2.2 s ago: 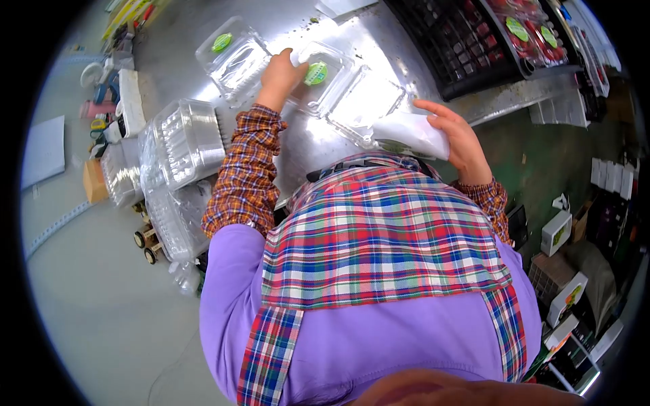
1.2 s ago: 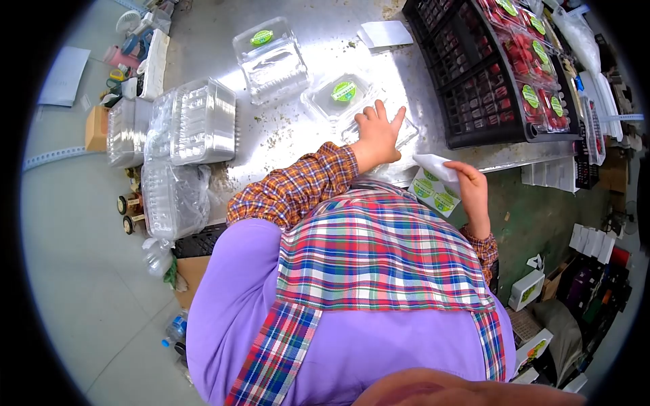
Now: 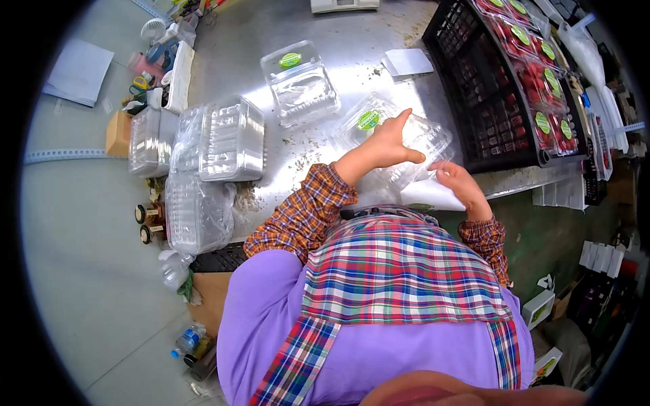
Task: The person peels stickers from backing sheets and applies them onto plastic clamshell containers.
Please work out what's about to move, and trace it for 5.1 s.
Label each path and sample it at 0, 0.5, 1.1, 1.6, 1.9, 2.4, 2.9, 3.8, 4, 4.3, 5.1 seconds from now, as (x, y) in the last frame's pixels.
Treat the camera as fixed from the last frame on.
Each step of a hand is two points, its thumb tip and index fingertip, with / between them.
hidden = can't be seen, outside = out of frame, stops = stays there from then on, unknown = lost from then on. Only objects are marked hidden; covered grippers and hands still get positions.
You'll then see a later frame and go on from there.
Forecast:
white backing sheet of green stickers: (435, 196) (447, 210) (463, 223) (446, 191) (443, 196) (437, 204) (440, 200) (433, 201) (431, 197) (437, 207) (423, 196)
clear plastic clamshell container: (394, 139) (402, 144) (416, 135) (406, 131) (408, 138) (407, 142) (407, 143) (405, 133) (385, 104) (383, 82) (290, 71)
clear plastic clamshell container: hidden hidden hidden hidden hidden hidden hidden hidden (421, 176) (408, 178) (405, 153)
left hand: (422, 160)/(409, 112) (420, 158)/(410, 110) (388, 154)/(391, 83) (395, 148)/(400, 88) (414, 158)/(417, 104) (416, 162)/(416, 111) (415, 158)/(413, 108) (408, 142)/(407, 97) (398, 123)/(396, 87) (379, 113)/(379, 67) (305, 88)/(300, 49)
right hand: (437, 174)/(430, 174) (447, 190)/(443, 189) (455, 190)/(451, 183) (461, 185)/(458, 176) (440, 193)/(443, 184) (440, 186)/(443, 186) (444, 182)/(447, 186) (444, 185)/(444, 185) (450, 182)/(449, 185) (455, 182)/(452, 183) (443, 179)/(440, 180)

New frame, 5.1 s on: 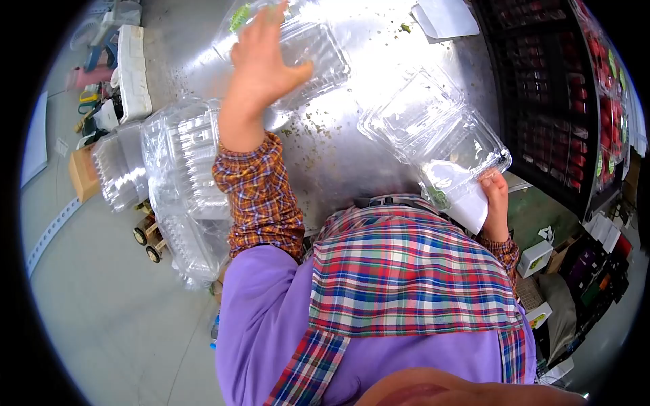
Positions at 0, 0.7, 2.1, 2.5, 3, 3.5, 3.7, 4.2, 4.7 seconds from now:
white backing sheet of green stickers: (457, 195) (460, 197) (462, 194) (463, 188) (449, 172) (459, 173) (477, 173) (468, 166) (476, 164)
clear plastic clamshell container: (274, 46) (256, 51) (285, 42) (286, 45) (282, 56) stops
clear plastic clamshell container: (439, 137) (438, 136) (437, 134) (442, 134) (439, 117) (413, 108) (405, 106) (397, 105) (408, 115)
round green sticker: hidden hidden hidden hidden (428, 169) (440, 176) (458, 176) (452, 162) (465, 156)
left hand: (302, 58)/(286, 0) (292, 54)/(238, 18) (325, 81)/(301, 32) (275, 61)/(276, 41) (391, 112)/(388, 81) (426, 159)/(435, 118) (421, 143)/(421, 104) (413, 132)/(405, 92) (462, 160)/(472, 114)
right hand: (483, 178)/(478, 178) (486, 182)/(483, 182) (487, 181)/(483, 178) (490, 175)/(487, 176) (469, 152)/(462, 152) (479, 153)/(474, 154) (505, 161)/(498, 161) (500, 152)/(494, 149) (523, 161)/(504, 135)

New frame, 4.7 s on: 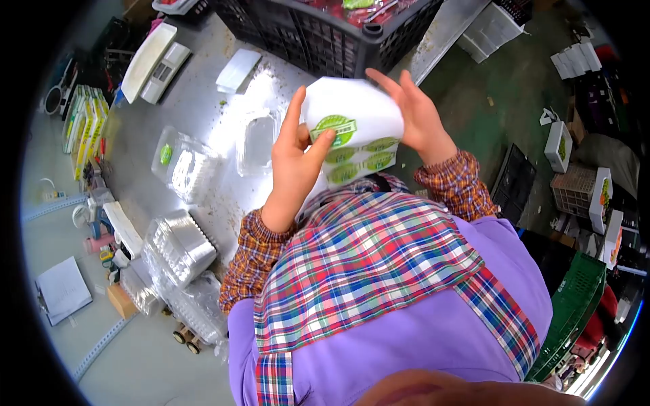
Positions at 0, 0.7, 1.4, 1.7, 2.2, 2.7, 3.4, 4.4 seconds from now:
white backing sheet of green stickers: (353, 127) (332, 142) (309, 177) (322, 178) (329, 182) (335, 172) (348, 167) (345, 167)
round green sticker: (334, 131) (308, 140) (295, 164) (296, 163) (298, 170) (251, 181) (259, 139) (260, 138)
round green sticker: hidden hidden hidden hidden hidden (356, 186) (368, 180) (366, 179)
left hand: (331, 136)/(302, 96) (312, 147)/(307, 126) (300, 168)/(295, 151) (293, 163)/(290, 146) (295, 170)/(298, 167) (243, 176)/(232, 167) (259, 145)/(250, 137) (260, 143)/(251, 135)
right hand: (397, 79)/(365, 78) (356, 139)/(351, 94) (313, 161)/(313, 155) (313, 158)/(316, 155) (317, 156)/(323, 158) (338, 143)/(340, 148) (352, 142)/(354, 148) (346, 147)/(349, 153)

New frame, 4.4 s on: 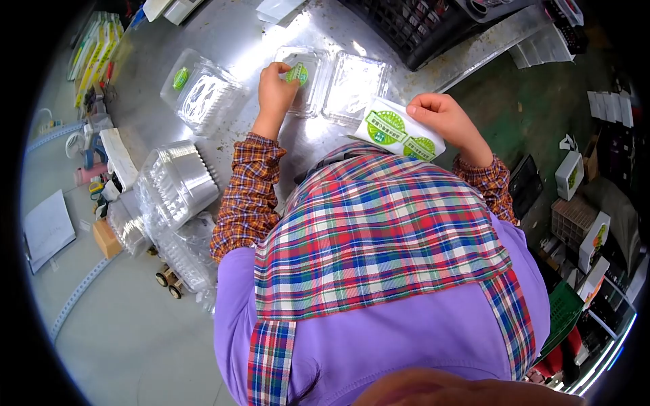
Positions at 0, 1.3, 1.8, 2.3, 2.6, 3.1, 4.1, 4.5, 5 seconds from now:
white backing sheet of green stickers: (400, 130) (411, 134) (373, 131) (374, 134) (367, 141) (382, 139) (401, 119) (374, 107) (356, 91)
clear plastic clamshell container: (330, 84) (311, 86) (312, 90) (313, 97) (310, 100) (267, 84) (192, 95) stops
clear plastic clamshell container: hidden hidden hidden hidden hidden (325, 104) (305, 91) stops
round green sticker: (297, 75) (280, 81) (276, 85) (279, 83) (273, 80) (226, 79) (174, 82) stops
round green sticker: (419, 148) hidden (390, 114) (393, 122) (389, 129) (403, 128) (430, 121) (407, 111) (378, 82)
left hand: (296, 81)/(287, 70) (347, 90)/(311, 44) (327, 94)/(293, 49) (336, 101)/(293, 55) (322, 100)/(293, 52) (256, 80)/(251, 47) (204, 107)/(194, 77) (338, 106)/(318, 62) (335, 90)/(325, 60)
right hand: (408, 110)/(406, 117) (407, 105)/(401, 102) (341, 95)/(337, 102) (342, 102)/(339, 108) (337, 108)/(334, 113) (352, 110)/(347, 112) (400, 80)/(389, 85) (376, 65)/(368, 67) (403, 90)/(404, 44)

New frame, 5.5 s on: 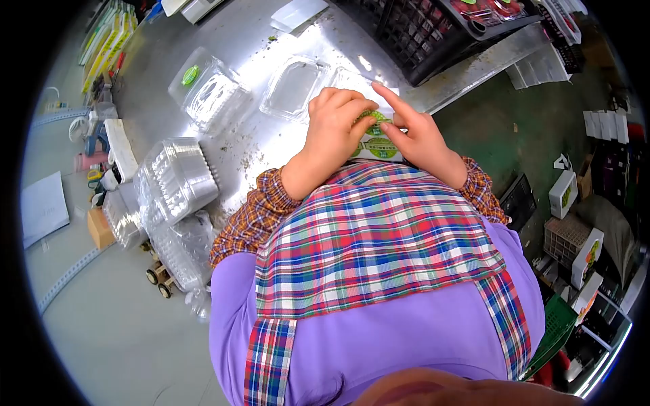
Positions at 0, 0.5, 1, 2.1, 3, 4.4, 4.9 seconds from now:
white backing sheet of green stickers: (376, 137) (379, 131) (377, 137) (359, 130) (364, 130) (364, 128) (394, 105)
round green sticker: (376, 123) (376, 127) (376, 137) (315, 88) (294, 85) stops
left hand: (370, 120)/(373, 105) (374, 122)/(374, 111) (372, 133)/(371, 122) (312, 94)/(303, 84) (294, 92)/(283, 82) (237, 121)/(218, 95) (311, 112)/(299, 89)
right hand: (387, 127)/(376, 84) (387, 125)/(376, 92) (385, 132)/(373, 105) (392, 105)/(377, 102) (394, 115)/(384, 113) (396, 112)/(388, 111) (425, 96)/(417, 91)

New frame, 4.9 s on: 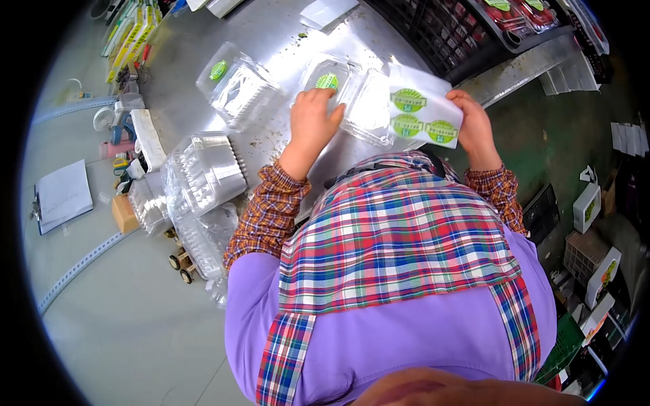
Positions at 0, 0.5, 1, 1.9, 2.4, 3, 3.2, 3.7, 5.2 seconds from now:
white backing sheet of green stickers: (425, 109) (468, 119) (400, 135) (403, 133) (389, 131) (411, 133) (426, 135) (385, 133) (414, 127)
clear plastic clamshell container: (347, 96) (350, 99) (356, 101) (363, 104) (340, 94) (197, 80) (237, 86) stops
stack of clear plastic clamshells: hidden hidden hidden hidden (388, 111) (371, 108) (388, 111) (354, 102) (357, 93)
round green sticker: (327, 83) (323, 85) (334, 90) hidden hidden (176, 65) (217, 71) stops
left hand: (343, 112)/(331, 88) (393, 121)/(374, 72) (384, 114)/(355, 71) (365, 101)/(339, 68) (342, 93)/(319, 61) (221, 92)/(202, 48) (237, 105)/(230, 66) (351, 108)/(347, 90) (395, 109)/(391, 101)
right hand: (455, 101)/(447, 96) (483, 121)/(474, 116) (396, 110)/(389, 111) (396, 108)/(388, 111) (389, 104)/(382, 106) (420, 113)/(419, 120) (432, 114)/(430, 121) (396, 115)/(398, 120) (427, 113)/(423, 108)

